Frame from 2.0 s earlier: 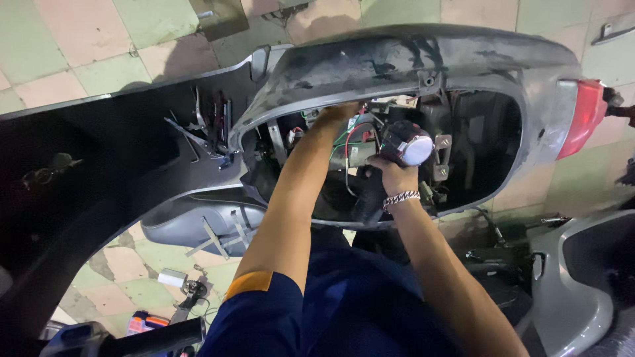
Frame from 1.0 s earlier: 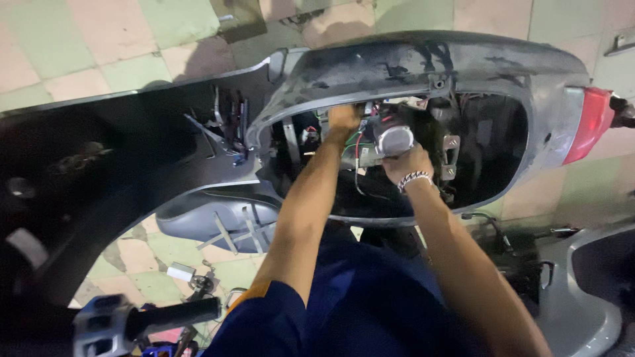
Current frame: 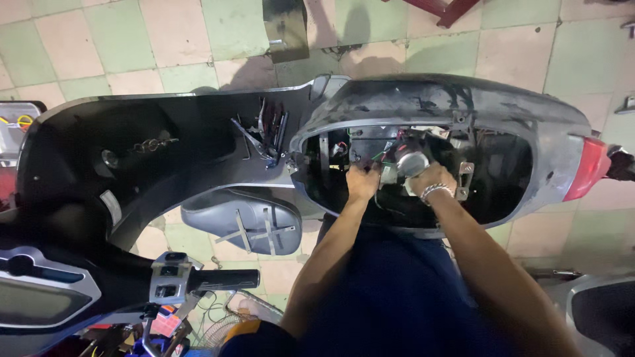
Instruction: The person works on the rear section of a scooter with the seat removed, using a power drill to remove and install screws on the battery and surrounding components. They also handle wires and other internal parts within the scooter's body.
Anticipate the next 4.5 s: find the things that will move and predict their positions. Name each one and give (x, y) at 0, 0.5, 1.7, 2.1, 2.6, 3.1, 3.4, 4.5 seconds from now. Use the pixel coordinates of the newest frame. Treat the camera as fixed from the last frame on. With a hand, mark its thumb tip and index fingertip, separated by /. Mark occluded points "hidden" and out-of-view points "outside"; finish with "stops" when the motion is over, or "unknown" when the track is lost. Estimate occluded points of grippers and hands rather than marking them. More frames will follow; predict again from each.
black and red cordless drill: (410, 160) (418, 150) (418, 141) (429, 156) (441, 172) (463, 182) (456, 188) (384, 176)
red and green battery wires: (381, 160) (391, 157) (372, 158) (387, 164) (397, 149) (384, 155) (383, 151) (344, 157)
left hand: (377, 164)/(374, 165) (389, 150)/(385, 152) (408, 123)/(396, 123) (382, 150)/(368, 147) (402, 147)/(394, 135) (365, 151)/(366, 149) (369, 149)/(365, 150) (288, 184)/(281, 187)
right hand: (411, 182)/(431, 171) (413, 173)/(427, 171) (403, 161)/(417, 161) (415, 173)/(430, 168) (423, 190)/(427, 187) (439, 202)/(440, 192) (432, 209)/(435, 193) (373, 202)/(375, 195)

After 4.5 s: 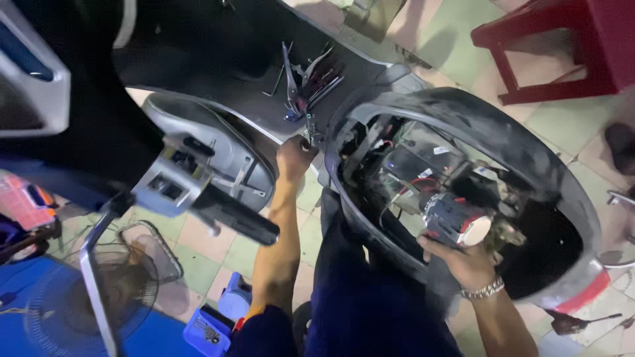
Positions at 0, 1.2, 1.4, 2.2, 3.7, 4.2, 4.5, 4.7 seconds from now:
black and red cordless drill: (453, 223) (402, 206) (399, 204) (385, 204) (378, 189) (377, 191) (378, 196) (387, 208)
left hand: (316, 150)/(306, 148) (333, 185)/(326, 176) (332, 187)/(327, 179) (333, 190)/(327, 180) (370, 169)/(363, 167) (370, 163)/(367, 167) (354, 153)/(354, 152) (352, 151)/(351, 145)
right hand: (422, 240)/(426, 233) (411, 222)/(421, 210) (408, 218)/(416, 206) (403, 206)/(394, 183) (382, 200)/(388, 199) (382, 206)/(390, 196) (385, 209)/(392, 191) (395, 229)/(405, 210)

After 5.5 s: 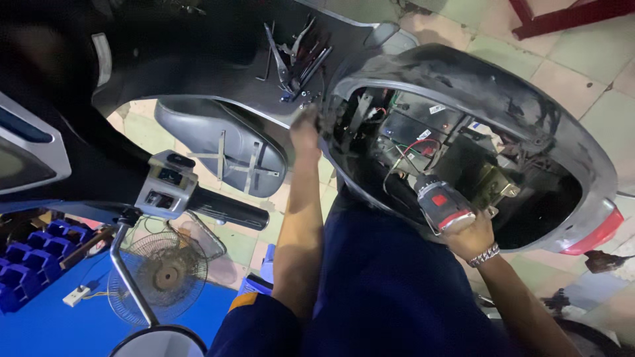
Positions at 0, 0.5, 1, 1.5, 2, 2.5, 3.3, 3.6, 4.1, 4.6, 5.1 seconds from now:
black and red cordless drill: (443, 207) (455, 217) (457, 210) (444, 218) (438, 208) (441, 208) (444, 205) (457, 186) (448, 193) (444, 199) (446, 199)
red and green battery wires: (417, 145) (417, 145) (422, 154) (420, 158) (430, 160) (441, 162) (450, 162) (444, 158) (458, 156) (477, 154) (496, 157)
left hand: (315, 110)/(320, 110) (388, 142)/(386, 135) (412, 156)/(415, 152) (409, 157)/(407, 153) (426, 149)/(429, 140) (427, 154)/(430, 142) (423, 149)/(425, 144) (415, 143)/(412, 142) (420, 145)/(417, 141) (428, 147)/(426, 140) (424, 148)/(422, 142)
right hand: (441, 225)/(446, 212) (445, 234)/(471, 225) (424, 210)/(428, 209) (423, 204)/(422, 204) (415, 193)/(417, 191) (419, 194)/(419, 191) (423, 186)/(421, 187) (431, 176)/(434, 174) (425, 190)/(426, 184) stops

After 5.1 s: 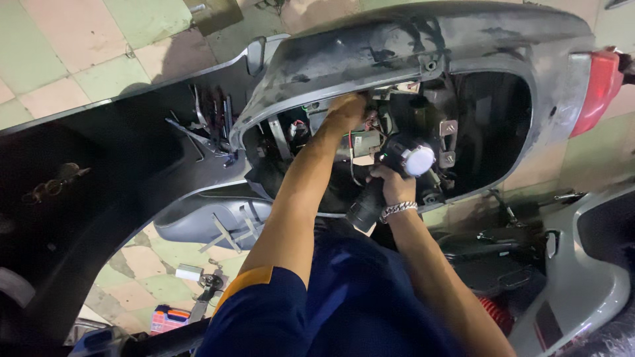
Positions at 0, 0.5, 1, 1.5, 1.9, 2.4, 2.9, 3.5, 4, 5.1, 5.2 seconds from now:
black and red cordless drill: (406, 159) (406, 151) (411, 157) (411, 158) (392, 137) (366, 153) (367, 146) (364, 145) (368, 129) (374, 176) (370, 173)
left hand: (365, 114)/(360, 109) (356, 112)/(351, 108) (378, 155)/(385, 153) (378, 155)/(384, 153) (361, 152)/(364, 151) (340, 139)/(340, 137) (344, 143)/(346, 143) (346, 134)/(347, 139) (369, 114)/(353, 116) (368, 190)/(360, 166) (364, 190)/(357, 162)
right hand: (376, 171)/(378, 165) (376, 164)/(377, 157) (383, 169)/(384, 161) (381, 169)/(385, 161) (374, 159)/(380, 150) (381, 163)/(383, 150) (386, 160)/(387, 153) (388, 158)/(386, 149) (378, 155)/(382, 139) (386, 154)/(394, 151) (386, 153)/(395, 152)

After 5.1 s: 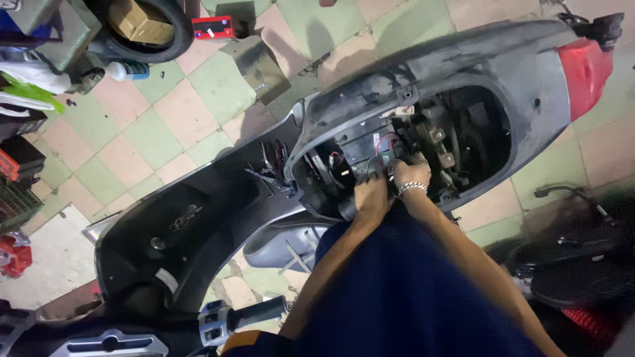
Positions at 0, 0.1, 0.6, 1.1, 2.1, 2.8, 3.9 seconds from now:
left hand: (388, 193)/(379, 174) (384, 194)/(375, 172) (381, 181)/(380, 166) (378, 176)/(380, 172) (386, 182)/(385, 186) (388, 181)/(386, 184) (389, 190)/(378, 180)

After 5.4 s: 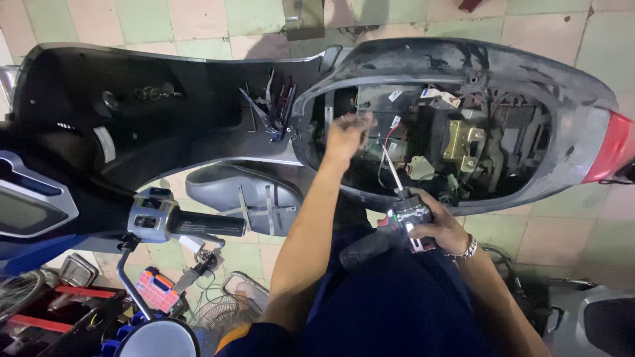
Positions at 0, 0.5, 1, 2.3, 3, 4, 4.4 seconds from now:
black and red cordless drill: (409, 222) (424, 227) (439, 235) (420, 217) (416, 211) (409, 198) (409, 192)
red and green battery wires: (387, 137) (389, 140) (391, 131) (396, 132) (389, 137) (392, 171) (391, 171)
left hand: (371, 118)/(375, 124) (369, 115)/(369, 111) (371, 135)/(370, 129) (354, 143)/(352, 139) (389, 153)/(386, 151) (393, 167)/(386, 159) (398, 166)/(386, 160)
right hand: (410, 234)/(404, 193) (431, 232)/(423, 198) (448, 237)/(440, 208) (427, 209)/(418, 192) (419, 204)/(415, 193) (411, 176)/(403, 177) (411, 168)/(408, 178)

